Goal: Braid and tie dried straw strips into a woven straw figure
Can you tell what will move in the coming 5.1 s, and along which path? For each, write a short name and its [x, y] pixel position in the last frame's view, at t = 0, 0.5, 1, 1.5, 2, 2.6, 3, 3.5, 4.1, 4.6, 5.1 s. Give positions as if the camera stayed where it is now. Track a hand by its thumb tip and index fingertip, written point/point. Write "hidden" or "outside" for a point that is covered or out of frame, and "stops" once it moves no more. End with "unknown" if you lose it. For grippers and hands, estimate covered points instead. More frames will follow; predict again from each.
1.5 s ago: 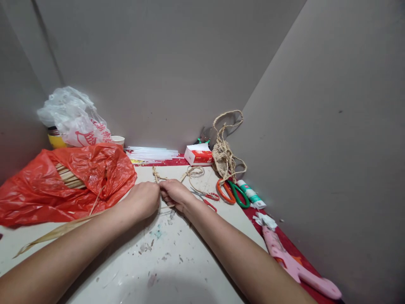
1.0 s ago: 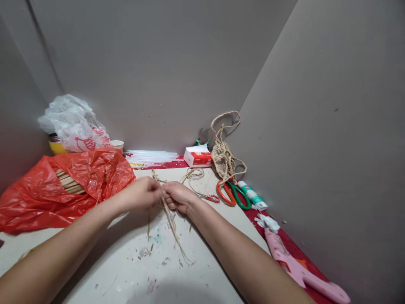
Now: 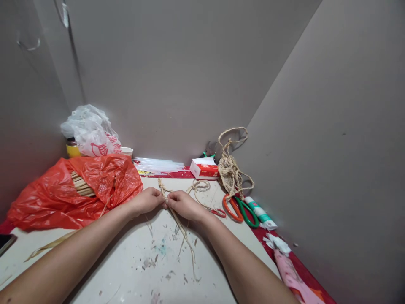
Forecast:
long flat dried straw strip: [56, 242] [56, 242] [56, 242] [56, 242] [56, 242] [56, 242] [56, 242] [56, 242] [121, 203] [141, 220] [147, 225]
left hand: [165, 200]/[163, 206] [167, 200]/[164, 206] [168, 199]/[158, 201] [168, 198]/[160, 199] [169, 201]/[161, 204] [166, 201]/[161, 206] [157, 202]/[156, 207] [113, 203]/[116, 210] [115, 206]/[114, 211] [156, 195]/[152, 193] [163, 201]/[158, 200]
right hand: [168, 203]/[166, 209] [168, 202]/[169, 209] [167, 212]/[169, 221] [167, 192]/[167, 200] [163, 197]/[170, 207] [164, 199]/[167, 209] [163, 199]/[168, 209] [163, 201]/[169, 209] [163, 200]/[169, 208] [164, 198]/[166, 206] [162, 197]/[172, 203]

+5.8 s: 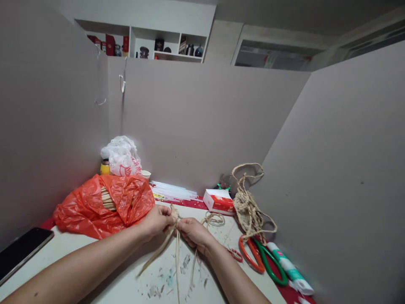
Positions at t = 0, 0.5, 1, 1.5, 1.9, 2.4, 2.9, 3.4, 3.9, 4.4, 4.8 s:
long flat dried straw strip: [161, 247] [99, 153] [85, 198] [71, 243] stops
left hand: [178, 220]/[173, 221] [97, 124]/[95, 128] [160, 209]/[157, 215] [176, 211]/[169, 211] [182, 222]/[176, 223] [179, 229]/[176, 226] [175, 229]/[174, 227] [175, 226]/[177, 231] [176, 224]/[173, 227] [173, 224]/[173, 229] [175, 229]/[175, 225]

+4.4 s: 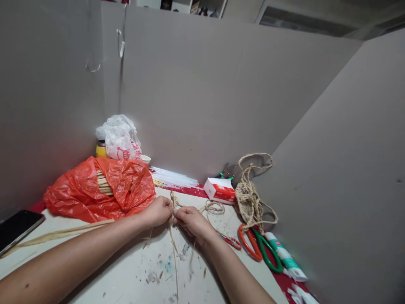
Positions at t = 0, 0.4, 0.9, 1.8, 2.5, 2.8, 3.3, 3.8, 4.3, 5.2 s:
left hand: [172, 211]/[172, 216] [175, 216]/[174, 212] [177, 208]/[174, 209] [180, 214]/[174, 219] [177, 216]/[176, 222] [178, 215]/[172, 219] [180, 210]/[176, 212] [179, 215]/[176, 221] [174, 220]/[176, 225] [149, 201]/[147, 202]
right hand: [173, 211]/[175, 222] [174, 213]/[180, 219] [177, 213]/[178, 215] [177, 216]/[184, 224] [183, 217]/[182, 225] [179, 220]/[178, 230] [185, 198]/[187, 209] [175, 210]/[178, 223] [175, 215]/[177, 222] [180, 214]/[184, 216]

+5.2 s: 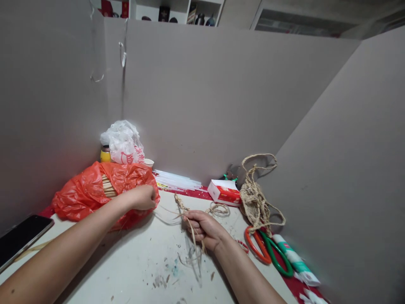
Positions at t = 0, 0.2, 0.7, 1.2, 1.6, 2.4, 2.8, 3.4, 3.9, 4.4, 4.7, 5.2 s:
left hand: [153, 205]/[152, 206] [165, 193]/[167, 196] [181, 218]/[180, 224] [185, 220]/[180, 225] [182, 221]/[178, 226] [185, 218]/[182, 221] [184, 220]/[179, 224] [179, 223]/[180, 229] [177, 246]/[181, 235] [191, 230]/[188, 242] [181, 209]/[173, 217] [161, 201]/[155, 204]
right hand: [185, 217]/[189, 220] [184, 218]/[188, 221] [181, 219]/[183, 225] [181, 222]/[183, 229] [188, 225]/[190, 233] [175, 235]/[182, 250] [180, 214]/[179, 228] [182, 220]/[186, 231] [179, 219]/[186, 230] [184, 218]/[189, 225] stops

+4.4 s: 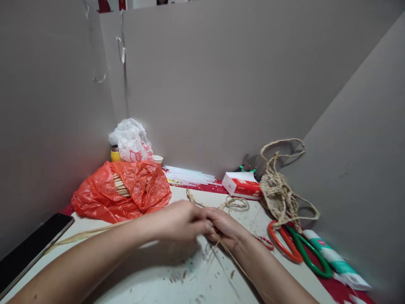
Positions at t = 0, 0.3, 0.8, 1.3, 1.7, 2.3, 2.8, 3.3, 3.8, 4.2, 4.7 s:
long flat dried straw strip: [85, 234] [85, 234] [85, 234] [130, 222] [168, 255] [192, 253] [192, 257] [150, 163] [125, 197] [107, 221] [107, 221]
left hand: [205, 227]/[203, 239] [193, 204]/[186, 213] [172, 197]/[166, 200] [130, 222]/[120, 223] [182, 208]/[172, 210] [198, 213]/[195, 215] [195, 217]/[192, 216] [128, 129]/[123, 132] [162, 188]/[161, 191] [198, 209]/[193, 217] [199, 211]/[194, 212]

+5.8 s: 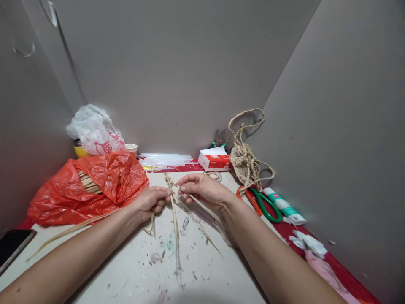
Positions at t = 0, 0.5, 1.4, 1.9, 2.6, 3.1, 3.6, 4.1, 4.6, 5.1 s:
right hand: [179, 189]/[181, 185] [173, 194]/[179, 192] [174, 187]/[182, 184] [171, 191]/[178, 188] [175, 199]/[178, 201] [169, 198]/[175, 207] [169, 203]/[171, 205] [167, 190]/[169, 201] [170, 193]/[175, 202] [172, 196]/[175, 201]

